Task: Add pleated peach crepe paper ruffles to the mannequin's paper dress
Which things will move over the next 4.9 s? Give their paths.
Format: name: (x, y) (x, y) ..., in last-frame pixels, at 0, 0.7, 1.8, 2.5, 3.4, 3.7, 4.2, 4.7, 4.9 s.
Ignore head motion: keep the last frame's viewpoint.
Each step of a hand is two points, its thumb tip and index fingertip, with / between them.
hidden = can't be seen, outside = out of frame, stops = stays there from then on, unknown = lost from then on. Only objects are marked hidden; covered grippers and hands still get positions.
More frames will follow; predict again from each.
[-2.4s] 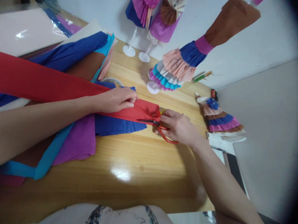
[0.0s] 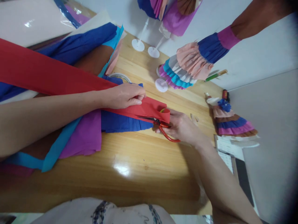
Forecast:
red-handled scissors: (158, 123) (158, 123) (152, 122) (150, 121) (148, 120) (145, 120) (144, 119) (142, 121) (141, 122)
folded red crepe paper: (78, 83) (78, 83) (76, 82) (76, 82) (76, 83) (75, 83) (76, 83) (71, 79) (82, 94)
left hand: (138, 101)/(135, 103) (138, 101)/(135, 103) (139, 102)/(135, 104) (139, 102)/(136, 104) (140, 102)/(136, 103) (140, 102)/(136, 103) (138, 101)/(136, 104) (145, 85)/(144, 94) (124, 94)/(123, 95)
right hand: (156, 126)/(157, 130) (156, 126)/(156, 129) (152, 124)/(150, 124) (146, 124)/(147, 116) (144, 125)/(148, 122) (142, 123)/(145, 120) (141, 123)/(135, 116) (141, 125)/(139, 118) (140, 121)/(143, 124)

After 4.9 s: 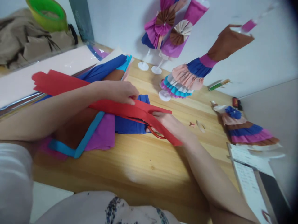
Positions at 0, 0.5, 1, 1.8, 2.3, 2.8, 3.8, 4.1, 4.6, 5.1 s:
red-handled scissors: (148, 126) (150, 125) (169, 132) (176, 136) (173, 136) (173, 135) (169, 135) (169, 135) (165, 135) (164, 134)
folded red crepe paper: (103, 103) (108, 107) (124, 112) (131, 115) (128, 115) (129, 114) (125, 114) stops
left hand: (134, 103)/(132, 104) (127, 112)/(137, 101) (144, 115)/(143, 110) (137, 119)/(143, 110) (128, 141)/(135, 123) (144, 125)/(152, 126) (143, 128)/(151, 129) (143, 128)/(151, 128) (143, 127)/(151, 128) (142, 121)/(151, 124)
right hand: (147, 125)/(150, 128) (149, 127)/(150, 128) (169, 133)/(165, 136) (177, 138)/(173, 139) (176, 138)/(175, 139) (176, 138)/(170, 135) (170, 136)/(167, 134) (170, 136)/(167, 134) (165, 136)/(164, 134) (167, 134)/(164, 134)

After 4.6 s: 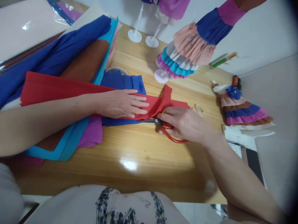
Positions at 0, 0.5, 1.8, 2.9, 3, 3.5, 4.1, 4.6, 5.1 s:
red-handled scissors: (160, 123) (159, 122) (161, 124) (153, 121) (153, 121) (148, 121) (148, 121) (144, 121) (144, 120)
left hand: (135, 117)/(144, 117) (134, 110)/(144, 112) (129, 106)/(143, 111) (128, 105)/(143, 111) (127, 106)/(143, 111) (129, 106)/(144, 112) (131, 107)/(144, 111) stops
right hand: (160, 124)/(159, 122) (162, 123)/(159, 122) (160, 126)/(161, 124) (154, 122)/(154, 122) (154, 123)/(154, 122) (148, 124)/(151, 121) (148, 124)/(149, 122) (141, 126)/(146, 121) (142, 125)/(146, 122)

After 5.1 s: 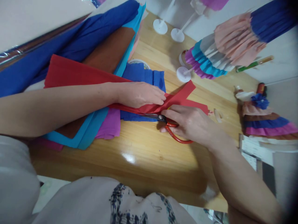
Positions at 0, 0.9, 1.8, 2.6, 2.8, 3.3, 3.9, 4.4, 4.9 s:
red-handled scissors: (162, 118) (165, 120) (157, 118) (151, 118) (150, 117) (151, 118) (144, 115) (143, 115) (139, 115)
left hand: (151, 103)/(163, 110) (157, 100)/(166, 105) (157, 96)/(168, 103) stops
right hand: (161, 123)/(163, 120) (162, 125)/(165, 120) (155, 122)/(157, 120) (146, 122)/(152, 120) (146, 122)/(151, 119) (147, 124)/(152, 119) (140, 120)/(145, 114) (139, 120)/(146, 115) (135, 122)/(141, 115)

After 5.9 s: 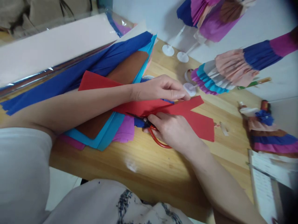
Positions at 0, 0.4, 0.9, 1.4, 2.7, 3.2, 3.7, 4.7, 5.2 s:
red-handled scissors: (147, 122) (146, 122) (146, 122) (146, 122) (171, 126) (172, 126) (172, 127) (174, 128) (172, 130)
folded red crepe paper: (144, 107) (144, 107) (145, 105) (147, 106) (175, 110) (175, 110) (174, 111) (176, 113) (173, 114)
left hand: (180, 95)/(187, 102) (165, 85)/(172, 92) (115, 122)/(125, 102) (104, 105)/(112, 100) (142, 97)/(142, 96) (133, 107)/(137, 99) (130, 104)/(126, 101) (132, 108)/(129, 107) (138, 111)/(145, 103)
right hand: (146, 127)/(151, 122) (146, 127)/(151, 122) (146, 128)/(151, 123) (147, 128)/(152, 124) (171, 132)/(175, 128) (172, 130)/(174, 126) (173, 132)/(174, 128) (175, 132)/(174, 127) (174, 134)/(174, 129)

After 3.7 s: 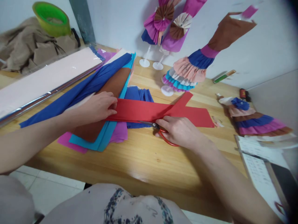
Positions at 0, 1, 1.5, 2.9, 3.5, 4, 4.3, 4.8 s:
red-handled scissors: (156, 126) (157, 126) (156, 128) (163, 129) (162, 128) (152, 125) stops
left hand: (116, 111)/(113, 109) (116, 113)/(114, 113) (122, 115)/(128, 108) (129, 119)/(139, 117) stops
right hand: (157, 130)/(158, 126) (158, 129)/(158, 125) (158, 131)/(158, 127) (163, 134)/(166, 131) (162, 133)/(165, 129) (154, 130)/(155, 127) (150, 130)/(153, 126) (151, 128)/(153, 127)

